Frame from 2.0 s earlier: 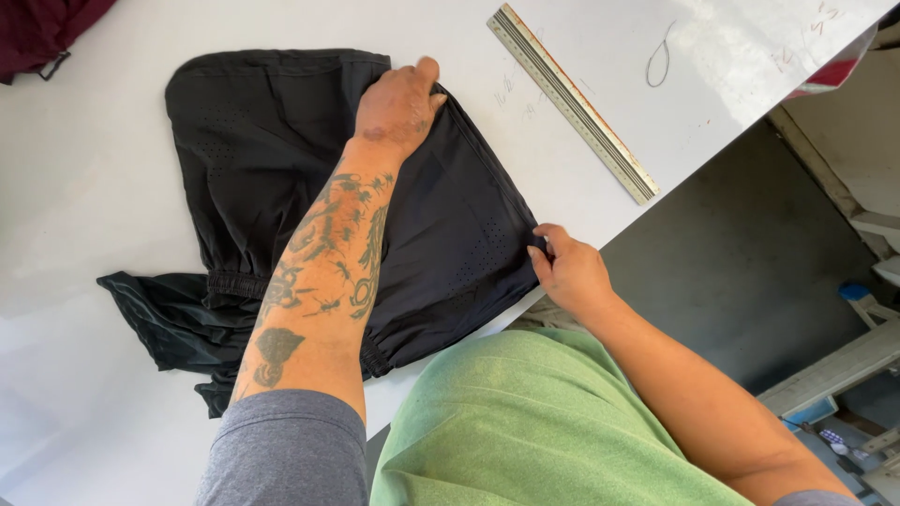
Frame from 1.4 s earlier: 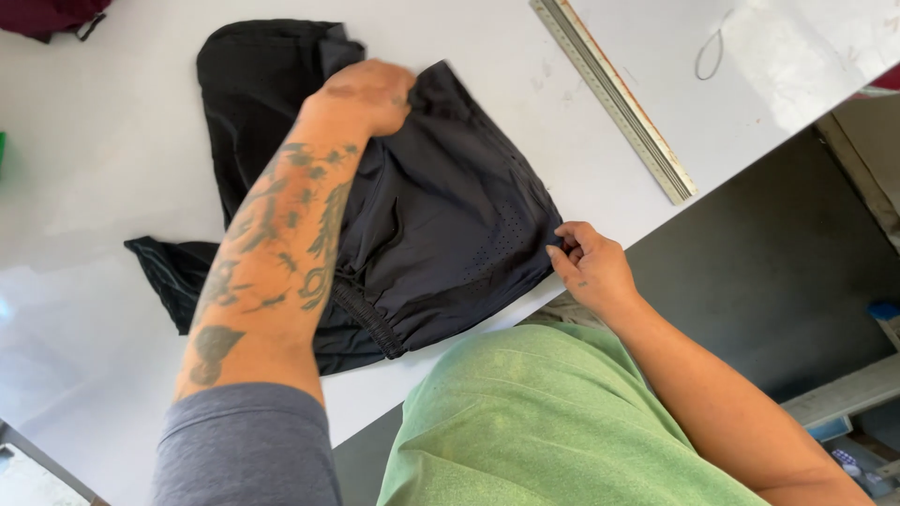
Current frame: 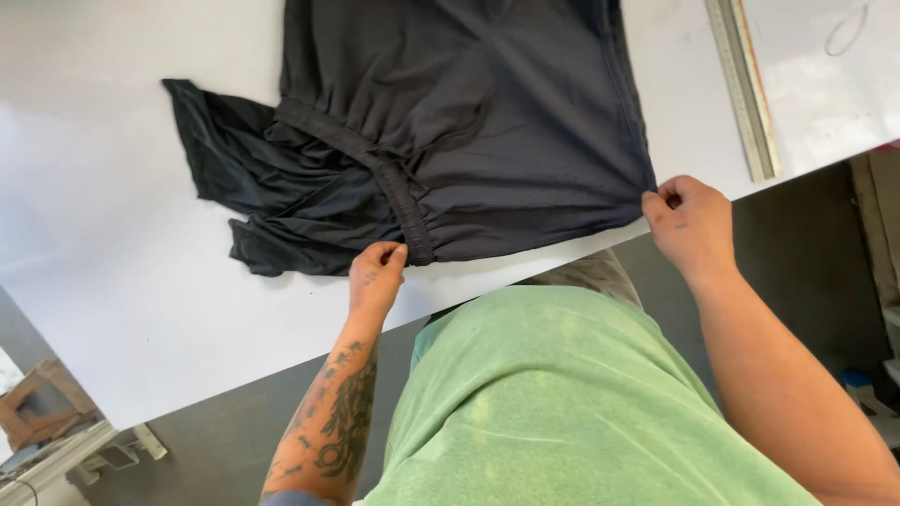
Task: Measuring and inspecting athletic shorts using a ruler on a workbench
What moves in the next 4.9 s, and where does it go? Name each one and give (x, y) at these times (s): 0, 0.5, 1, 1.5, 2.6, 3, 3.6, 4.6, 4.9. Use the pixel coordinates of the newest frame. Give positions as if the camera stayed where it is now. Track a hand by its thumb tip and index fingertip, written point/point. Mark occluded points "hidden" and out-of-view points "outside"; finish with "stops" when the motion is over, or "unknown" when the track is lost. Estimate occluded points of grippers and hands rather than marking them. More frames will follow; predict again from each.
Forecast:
black athletic shorts: (422, 112) (425, 114) (422, 105) (426, 104) (440, 92) (435, 74) (446, 64) (423, 102) (427, 105)
left hand: (403, 245)/(401, 246) (403, 202)/(405, 199) (405, 201)/(406, 197) (404, 205)/(403, 203) outside outside outside (565, 236)/(584, 222) (566, 228)/(577, 221)
right hand: (648, 195)/(657, 199) (643, 193)/(652, 189) (642, 135)/(646, 140) (631, 105)/(640, 105) outside/(629, 12) (519, 137)/(548, 56) (531, 214)/(538, 170) (639, 186)/(648, 187) (643, 183)/(648, 184)

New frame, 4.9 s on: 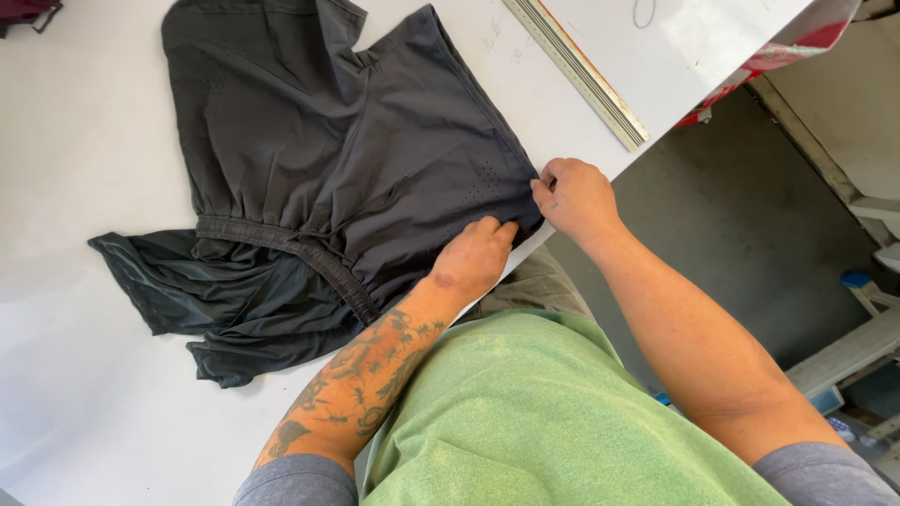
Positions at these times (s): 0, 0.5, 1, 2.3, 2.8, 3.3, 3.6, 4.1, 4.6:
black athletic shorts: (323, 183) (333, 177) (325, 161) (328, 153) (323, 151) (323, 174) (328, 188) stops
left hand: (494, 245)/(503, 235) (443, 71)/(455, 65) (446, 54)/(454, 64) (441, 21)/(415, 21) (434, 4)/outside (500, 227)/(496, 219) (527, 246)/(516, 232) (527, 246)/(521, 239) (422, 322)/(419, 304)
right hand: (537, 184)/(545, 182) (501, 134)/(514, 134) (510, 125)/(517, 137) (443, 181)/(461, 99) (443, 174)/(462, 98) (579, 183)/(572, 168) (555, 213)/(543, 210) (544, 219)/(546, 205) (419, 164)/(430, 84)

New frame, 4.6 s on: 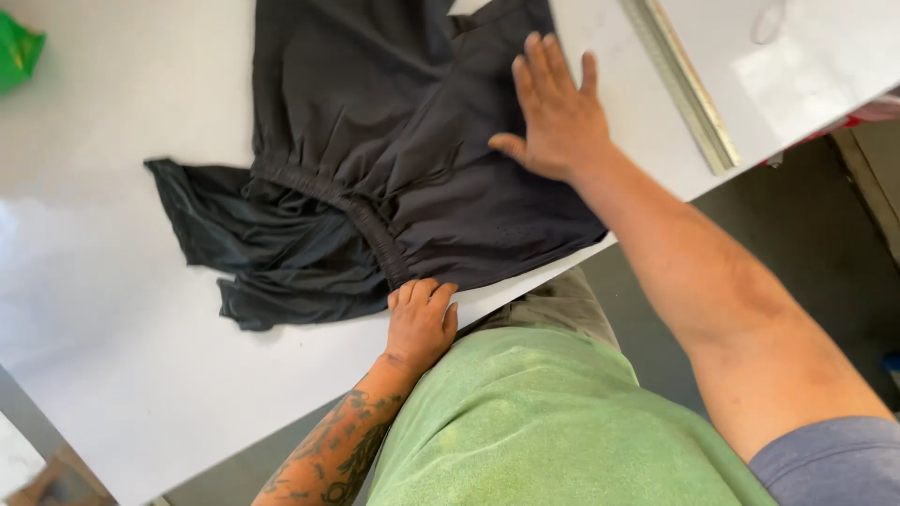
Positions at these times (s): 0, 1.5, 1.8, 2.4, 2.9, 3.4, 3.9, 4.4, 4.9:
black athletic shorts: (387, 155) (380, 154) (380, 152) (378, 151) (376, 154) (374, 155) (376, 152) (384, 184) (384, 184)
metal ruler: (675, 73) (675, 73) (675, 73) (675, 73) (675, 73) (675, 73) (675, 73) (675, 73) (723, 112)
left hand: (453, 305)/(453, 286) (535, 10)/outside (546, 46)/(558, 51) (557, 46)/(554, 38) (532, 15)/(530, 1) outside (537, 22)/(534, 2) (513, 166)/(515, 140) (460, 311)/(469, 292)
right hand: (487, 139)/(516, 58) (529, 246)/(573, 182) (529, 245)/(573, 181) (529, 243)/(574, 180) (530, 239)/(574, 172) (531, 240)/(574, 172) (532, 238)/(573, 170) (632, 178)/(664, 144) (701, 214)/(703, 229)

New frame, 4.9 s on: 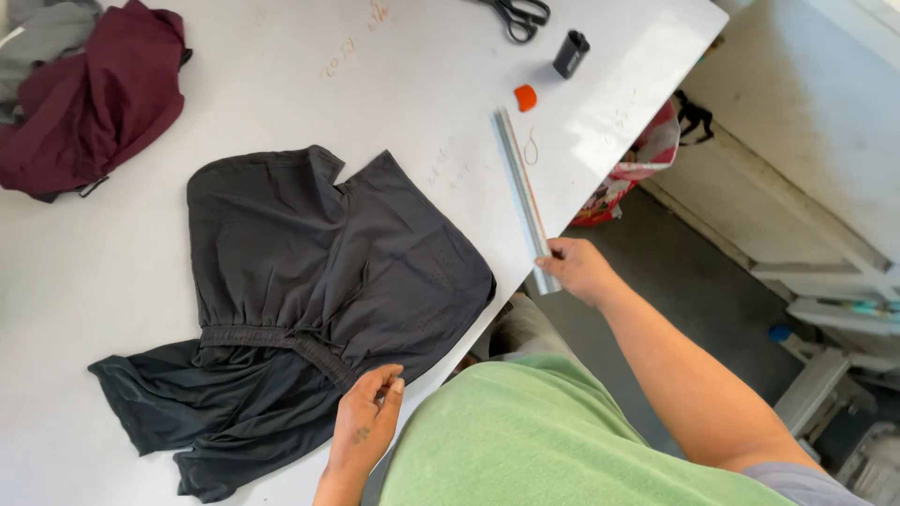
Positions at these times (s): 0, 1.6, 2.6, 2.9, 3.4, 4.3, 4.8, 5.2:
metal ruler: (526, 201) (403, 421) (395, 363) (411, 354) stops
orange tailor's chalk: (525, 97) hidden hidden hidden hidden hidden hidden (562, 407)
left hand: (399, 383)/(403, 368) (340, 473)/(348, 458) (329, 411)/(330, 392) (344, 397)/(351, 378) stops
right hand: (535, 263)/(540, 272) (457, 351)/(434, 328) (593, 473)/(602, 469) (583, 466)/(588, 462) (588, 471)/(592, 468) (576, 459)/(581, 454) (571, 443)/(574, 436) (568, 402)/(560, 380)

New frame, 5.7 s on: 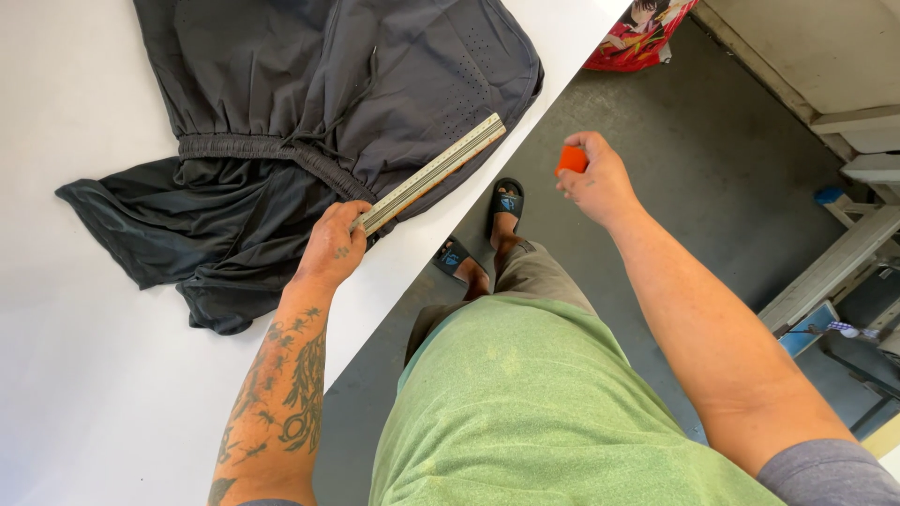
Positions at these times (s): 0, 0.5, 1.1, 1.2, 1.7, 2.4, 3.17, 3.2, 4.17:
metal ruler: (429, 174) (430, 175) (429, 176) (429, 175) (429, 176) (548, 27) (571, 15) (569, 7) outside
orange tailor's chalk: (571, 160) (523, 129) (515, 127) (514, 126) (512, 129) (511, 123) (639, 164) (653, 186) outside
left hand: (359, 228)/(367, 208) (356, 227)/(366, 207) (357, 225)/(366, 205) (357, 225)/(366, 206) (357, 225)/(366, 205) (498, 120)/(462, 61) (513, 88)/(481, 56) (503, 76)/(484, 60) outside
right hand: (564, 177)/(568, 148) (524, 139)/(527, 132) (515, 138)/(520, 132) (516, 138)/(520, 133) (514, 141)/(520, 140) (517, 141)/(523, 144) (622, 180)/(620, 184) (635, 195)/(633, 199) outside

